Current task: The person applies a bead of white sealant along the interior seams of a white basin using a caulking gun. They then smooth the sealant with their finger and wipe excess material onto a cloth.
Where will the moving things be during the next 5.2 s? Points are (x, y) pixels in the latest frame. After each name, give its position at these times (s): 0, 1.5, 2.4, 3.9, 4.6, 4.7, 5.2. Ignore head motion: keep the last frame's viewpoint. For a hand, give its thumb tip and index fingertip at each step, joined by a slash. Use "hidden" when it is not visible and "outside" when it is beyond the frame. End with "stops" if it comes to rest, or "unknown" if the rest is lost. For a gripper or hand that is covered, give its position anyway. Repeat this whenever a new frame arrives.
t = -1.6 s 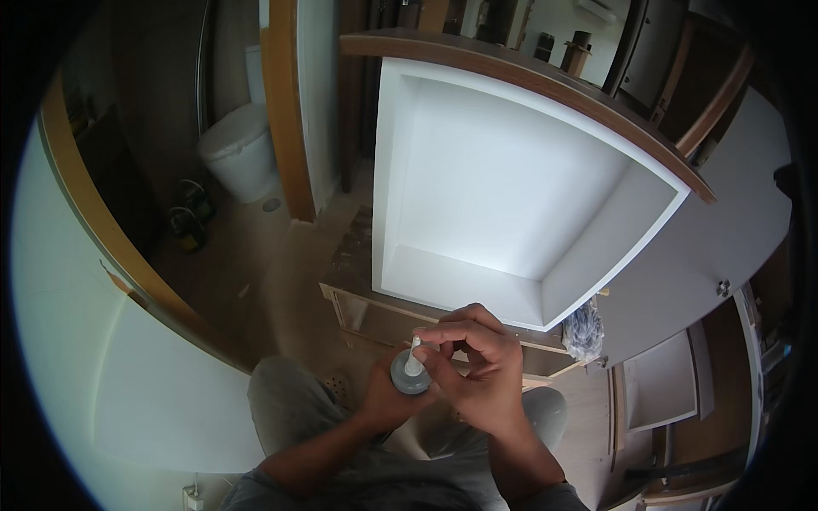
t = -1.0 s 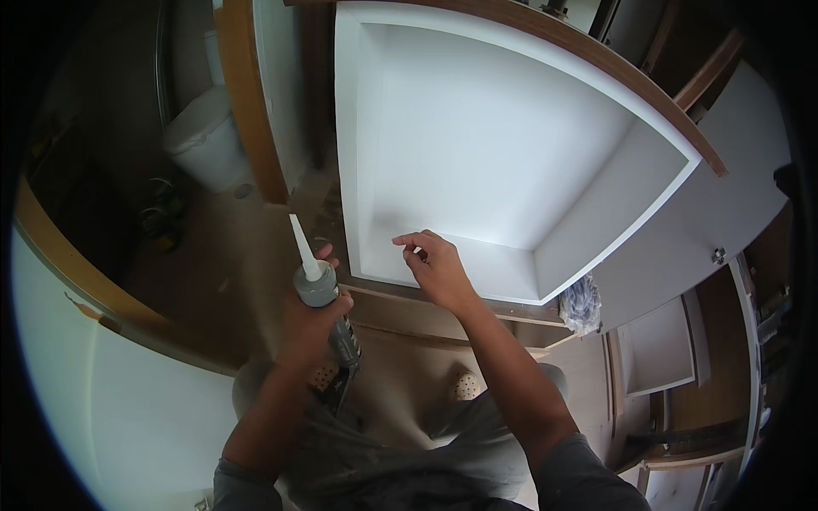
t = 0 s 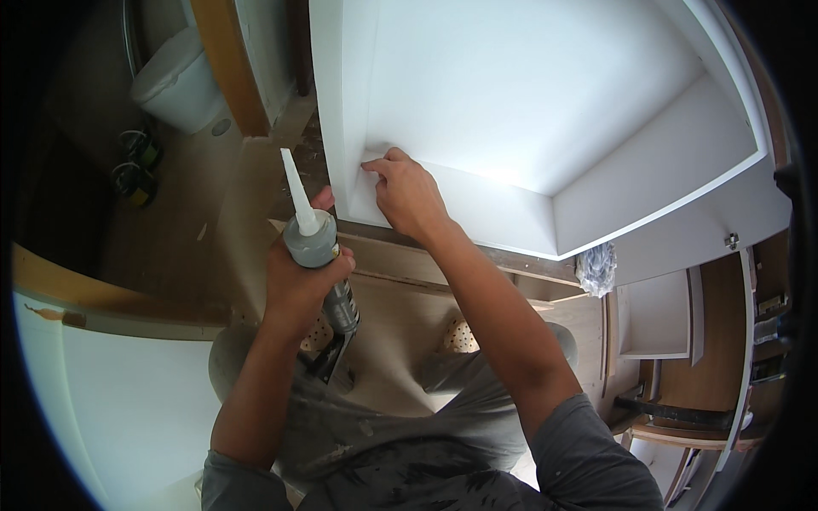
grey caulking gun with white nozzle: (325, 271) (326, 269) (327, 269) (326, 272) (324, 272) (324, 271) (291, 277)
left hand: (348, 263)/(330, 197) (349, 260)/(330, 196) (351, 265)/(336, 201) (349, 261)/(332, 198) (347, 261)/(327, 196) (343, 257)/(321, 191) (287, 243)/(256, 194)
right hand: (386, 181)/(371, 171) (405, 212)/(374, 201) (384, 229)/(362, 204) (389, 185)/(375, 160) (373, 246)/(355, 218) (386, 248)/(360, 226) (553, 297)/(545, 264)

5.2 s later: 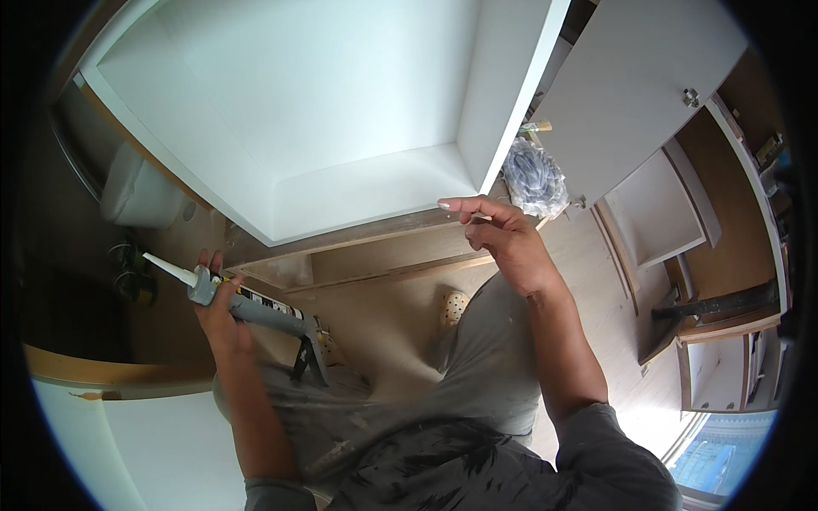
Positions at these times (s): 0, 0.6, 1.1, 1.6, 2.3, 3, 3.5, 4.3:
grey caulking gun with white nozzle: (251, 307) (239, 326) (261, 313) (259, 316) (259, 311) (259, 310) (261, 312) (272, 319)
left hand: (233, 281)/(204, 255) (203, 309)/(178, 288) (262, 299)/(223, 260) (270, 310)/(239, 267) (275, 308)/(257, 270) (274, 308)/(247, 264) (269, 304)/(237, 268) (258, 301)/(227, 267)
right hand: (470, 235)/(443, 207) (542, 222)/(529, 199) (326, 254)/(298, 224) (287, 191)/(284, 185) (286, 220)/(276, 202) (291, 265)/(273, 236) (311, 280)/(287, 268) (545, 199)/(548, 192)

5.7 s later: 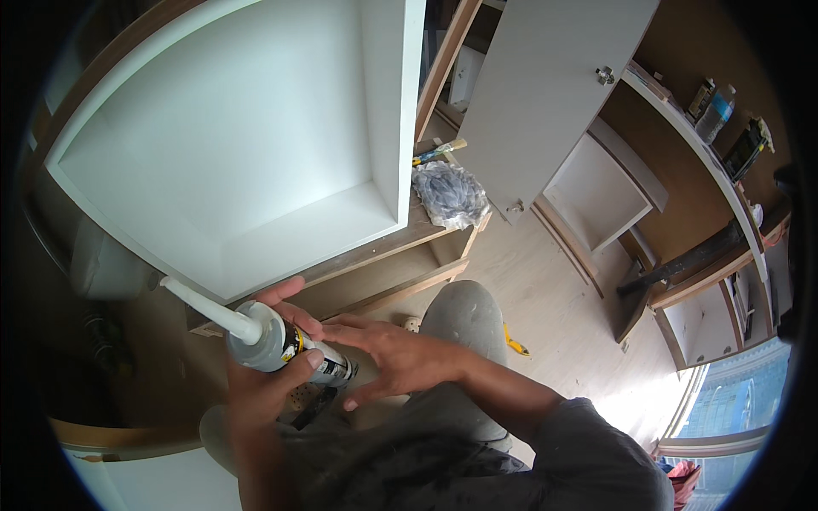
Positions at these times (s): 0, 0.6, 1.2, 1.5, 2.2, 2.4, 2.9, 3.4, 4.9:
grey caulking gun with white nozzle: (291, 350) (493, 268) (484, 276) (483, 272) (474, 275) (475, 275) (470, 280) (462, 286) (442, 289)
left hand: (319, 365)/(287, 279) (401, 228)/(371, 189) (400, 231)/(387, 213) (393, 235)/(388, 237) (368, 219)/(364, 194) (336, 228)/(333, 204) (268, 251)/(256, 229) (240, 240)/(245, 264) (329, 267)/(324, 265)
right hand: (347, 388)/(317, 335) (444, 321)/(449, 285) (434, 325)/(441, 287) (435, 324)/(443, 284) (430, 324)/(437, 282) (432, 326)/(438, 283) (432, 329)/(433, 291) (429, 335)/(433, 292) (419, 338)/(413, 304)

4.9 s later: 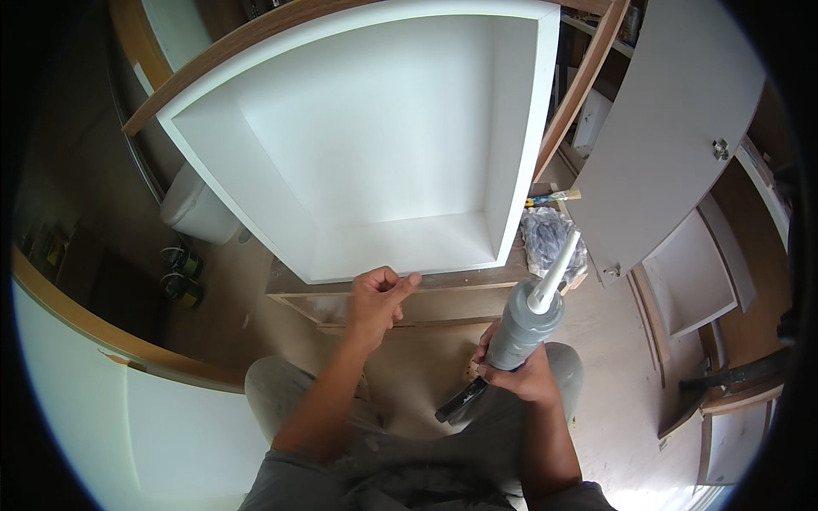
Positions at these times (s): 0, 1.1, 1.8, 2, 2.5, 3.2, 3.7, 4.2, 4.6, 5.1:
grey caulking gun with white nozzle: (516, 336) (327, 336) (354, 328) (357, 328) (314, 337) (345, 354) (353, 346) (307, 327) (308, 326) (314, 324)
left hand: (418, 281)/(414, 277) (276, 327)/(266, 288) (316, 331)/(293, 296) (317, 332)/(294, 297) (331, 329)/(312, 303) (371, 362)/(359, 328) (375, 349)/(368, 330) (312, 309)/(291, 281) (314, 309)/(294, 280) (319, 309)/(304, 279)
right hand: (479, 375)/(485, 341) (432, 429)/(421, 445) (440, 411)/(439, 432) (442, 410)/(440, 431) (425, 392)/(432, 390) (284, 319)/(274, 298) (297, 304)/(279, 285) (361, 239)/(345, 226) (355, 241)/(340, 226) (353, 242)/(335, 225)

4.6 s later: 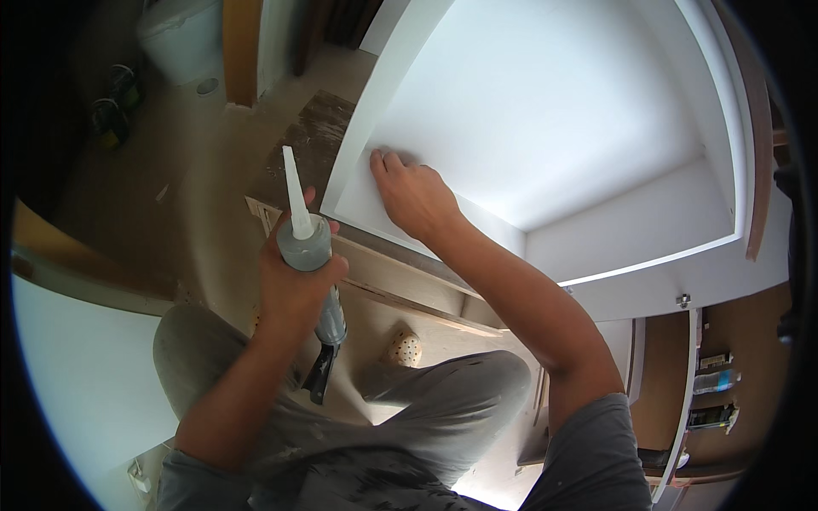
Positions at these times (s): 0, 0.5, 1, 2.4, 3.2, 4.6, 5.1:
left hand: (340, 262)/(311, 198) (349, 265)/(330, 206) (349, 264)/(324, 199) (352, 263)/(332, 201) (351, 264)/(329, 204) (346, 263)/(323, 195) (347, 264)/(321, 198)
right hand: (394, 184)/(384, 155) (390, 183)/(379, 149) (403, 186)/(394, 156) (410, 182)/(381, 154) (405, 179)/(376, 153) (429, 194)/(414, 166) (376, 175)/(362, 158)

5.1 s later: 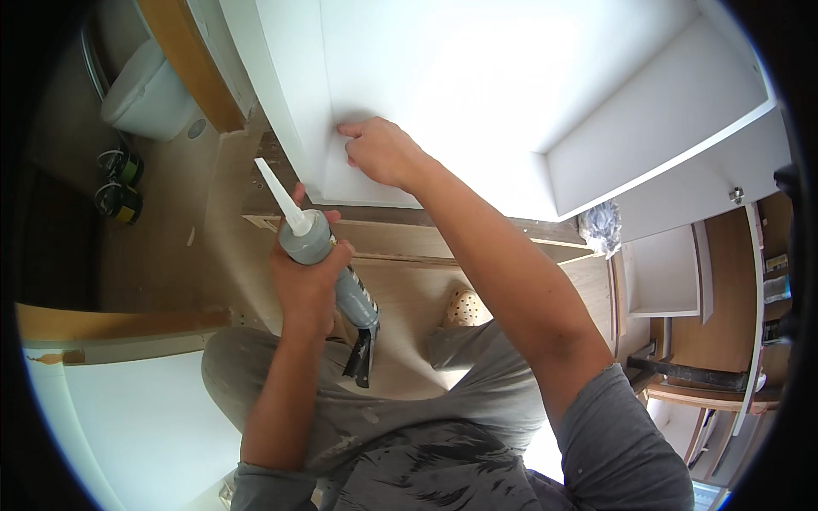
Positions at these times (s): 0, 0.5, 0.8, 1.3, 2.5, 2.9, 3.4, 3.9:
right hand: (358, 148)/(343, 136) (364, 149)/(343, 138) (360, 141)/(340, 130) (354, 178)/(336, 168) (378, 136)/(360, 124) (426, 141)/(409, 124) (368, 151)/(354, 131) (366, 163)/(341, 143)

